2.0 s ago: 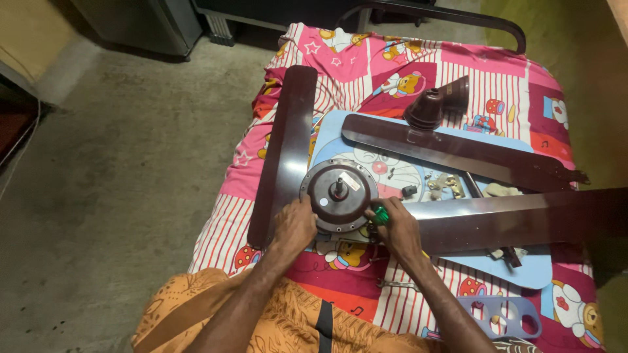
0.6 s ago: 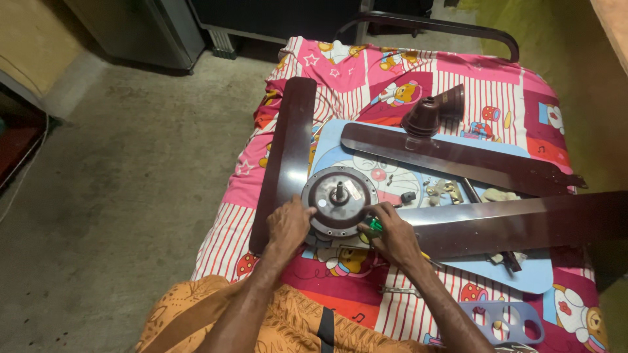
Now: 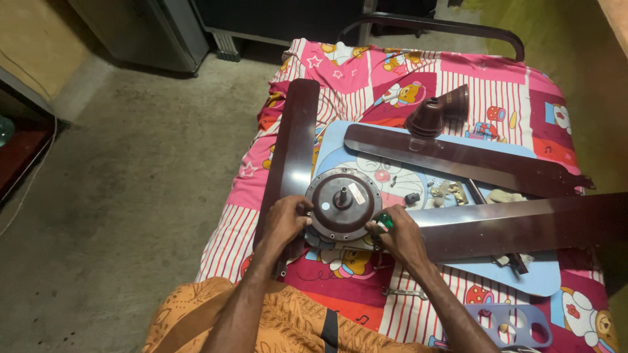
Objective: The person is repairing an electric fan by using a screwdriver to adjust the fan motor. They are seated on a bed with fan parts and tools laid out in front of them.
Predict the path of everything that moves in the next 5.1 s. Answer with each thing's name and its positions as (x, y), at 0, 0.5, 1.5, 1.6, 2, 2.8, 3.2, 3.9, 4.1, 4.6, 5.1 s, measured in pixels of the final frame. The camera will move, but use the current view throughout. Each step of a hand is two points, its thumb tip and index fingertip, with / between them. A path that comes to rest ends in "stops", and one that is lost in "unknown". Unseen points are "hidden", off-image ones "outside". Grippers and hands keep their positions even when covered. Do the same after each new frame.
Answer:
green-handled screwdriver with yellow shaft: (386, 223) (387, 222) (382, 226) (379, 229) (379, 228) (377, 229) (375, 230) (377, 222) (374, 231) (385, 228) (438, 209)
left hand: (310, 221)/(309, 206) (314, 226)/(311, 211) (316, 224)/(313, 214) (315, 221)/(311, 214) (312, 212)/(303, 212) (317, 205)/(308, 203) (345, 226)/(340, 223) (354, 229)/(363, 227) (353, 231)/(360, 230) (361, 227)/(364, 227) (344, 224)/(340, 220)
right hand: (368, 228)/(376, 219) (371, 226)/(375, 220) (376, 228)/(374, 221) (381, 235)/(372, 223) (370, 228)/(372, 219) (376, 233)/(372, 216) (378, 232)/(372, 217) (368, 228)/(361, 217) (364, 238)/(358, 230) (375, 237)/(373, 232) (432, 209)/(436, 199)

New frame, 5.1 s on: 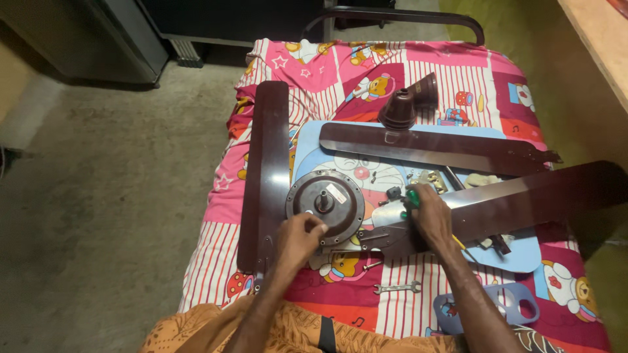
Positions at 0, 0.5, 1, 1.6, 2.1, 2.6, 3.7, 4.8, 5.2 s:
round maroon fan motor: (325, 206) (318, 209) (312, 213) (314, 220) (315, 220) (313, 218) (314, 218) (310, 216) (309, 216)
green-handled screwdriver with yellow shaft: (413, 200) (380, 219) (338, 216) (320, 201) (318, 207) (318, 197) (320, 206) (324, 214) (333, 211)
left hand: (324, 227)/(320, 224) (323, 213)/(316, 189) (301, 204)/(299, 194) (308, 202)/(304, 190) (306, 202)/(306, 193) (303, 204)/(304, 194) (303, 204)/(303, 198) (305, 214)/(307, 197) (304, 214)/(307, 198)
right hand: (408, 201)/(411, 191) (367, 221)/(380, 223) (326, 218)/(326, 208) (317, 210)/(315, 200) (314, 212)/(312, 197) (310, 206)/(307, 196) (318, 216)/(311, 203) (306, 225)/(309, 203) (316, 208)/(319, 206)

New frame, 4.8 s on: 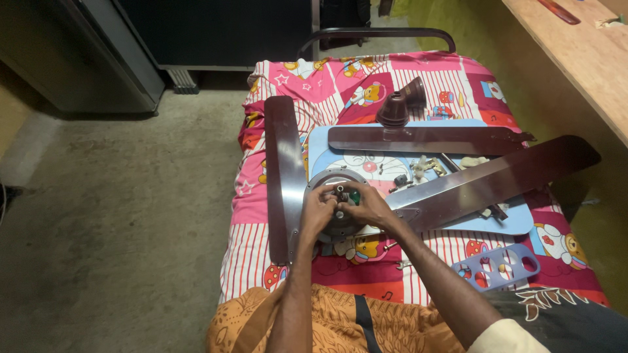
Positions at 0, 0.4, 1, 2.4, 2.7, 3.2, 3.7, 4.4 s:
green-handled screwdriver with yellow shaft: (354, 197) (361, 193) (359, 194) (356, 207) (364, 208) (363, 203) (361, 194) (359, 185)
left hand: (335, 200)/(334, 186) (336, 199)/(336, 185) (341, 199)/(341, 180) (342, 193)/(347, 184) (345, 192)/(346, 190) (340, 190)/(340, 188) (332, 188)/(334, 187) (340, 193)/(343, 183)
right hand: (340, 208)/(339, 189) (346, 192)/(347, 191) (350, 192)/(347, 187) (345, 211)/(344, 200) (352, 205)/(353, 202) (351, 203)/(354, 203) (347, 194)/(346, 199) (341, 191)/(342, 187)

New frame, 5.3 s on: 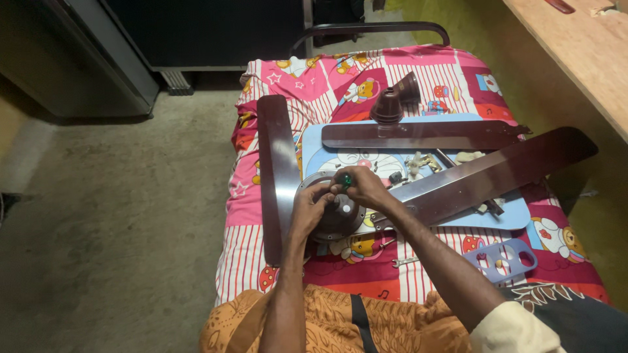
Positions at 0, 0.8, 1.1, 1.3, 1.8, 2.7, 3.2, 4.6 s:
green-handled screwdriver with yellow shaft: (346, 180) (353, 186) (353, 185) (358, 187) (348, 184) (343, 183) (368, 186) (421, 219)
left hand: (334, 196)/(337, 187) (333, 195)/(334, 188) (333, 192)/(333, 189) (332, 190)/(330, 189) (326, 188)/(325, 186) (328, 189)/(330, 185) (332, 191)/(331, 188) (330, 184)/(326, 184)
right hand: (337, 192)/(335, 187) (337, 190)/(337, 187) (338, 189)/(337, 188) (342, 187)/(342, 187) (333, 184)/(335, 182) (331, 186)/(330, 181) (353, 187)/(353, 188) (429, 218)/(424, 217)

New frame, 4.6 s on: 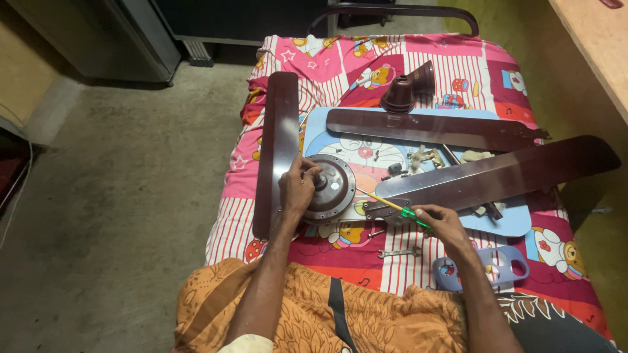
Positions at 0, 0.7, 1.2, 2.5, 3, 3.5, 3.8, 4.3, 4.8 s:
round maroon fan motor: (323, 187) (318, 187) (310, 184) (320, 182) (321, 183) (325, 179) stops
green-handled screwdriver with yellow shaft: (408, 214) (397, 221) (370, 233) (371, 225) (375, 222) (390, 212) (398, 211) (398, 216) (404, 220)
long maroon fan blade: (491, 180) (491, 180) (491, 180) (491, 180) (491, 180) (491, 180) (491, 180) (491, 180) (476, 179)
left hand: (317, 167)/(314, 166) (312, 165)/(309, 165) (301, 166)/(288, 158) (324, 177)/(288, 169) (327, 178)/(292, 170) (330, 171)/(286, 172) (319, 190)/(289, 174) (313, 180)/(289, 183) (296, 173)/(286, 171)
right hand: (417, 214)/(413, 212) (403, 222)/(396, 220) (373, 232)/(373, 237) (368, 226)/(369, 231) (373, 222)/(374, 225) (384, 214)/(386, 210) (391, 215)/(394, 213) (392, 218)/(394, 217) (397, 222)/(401, 218)

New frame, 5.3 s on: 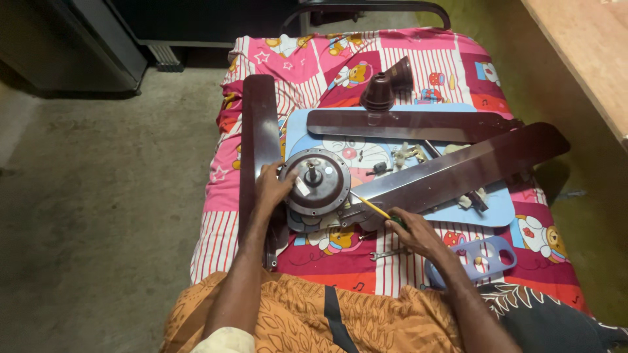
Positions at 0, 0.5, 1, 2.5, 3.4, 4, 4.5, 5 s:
green-handled screwdriver with yellow shaft: (394, 220) (396, 188) (400, 194) (401, 200) (398, 212) (392, 214) (394, 211) (386, 212)
left hand: (298, 175)/(278, 161) (308, 190)/(280, 179) (310, 194)/(283, 168) (332, 218)/(294, 166) (332, 215)/(294, 168) stops
right hand: (388, 224)/(389, 218) (404, 203)/(391, 189) (408, 202)/(400, 192) (405, 207)/(403, 199) (394, 221)/(393, 212) (391, 215)/(389, 214) (388, 216)/(389, 214) (382, 214)/(388, 220)

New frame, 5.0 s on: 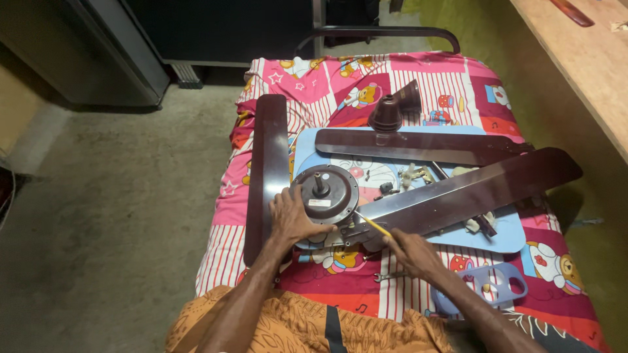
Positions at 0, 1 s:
green-handled screwdriver with yellow shaft: (391, 236) (411, 221)
left hand: (334, 232)/(298, 186) (299, 199)/(301, 199)
right hand: (387, 239)/(393, 245) (404, 230)/(404, 218)

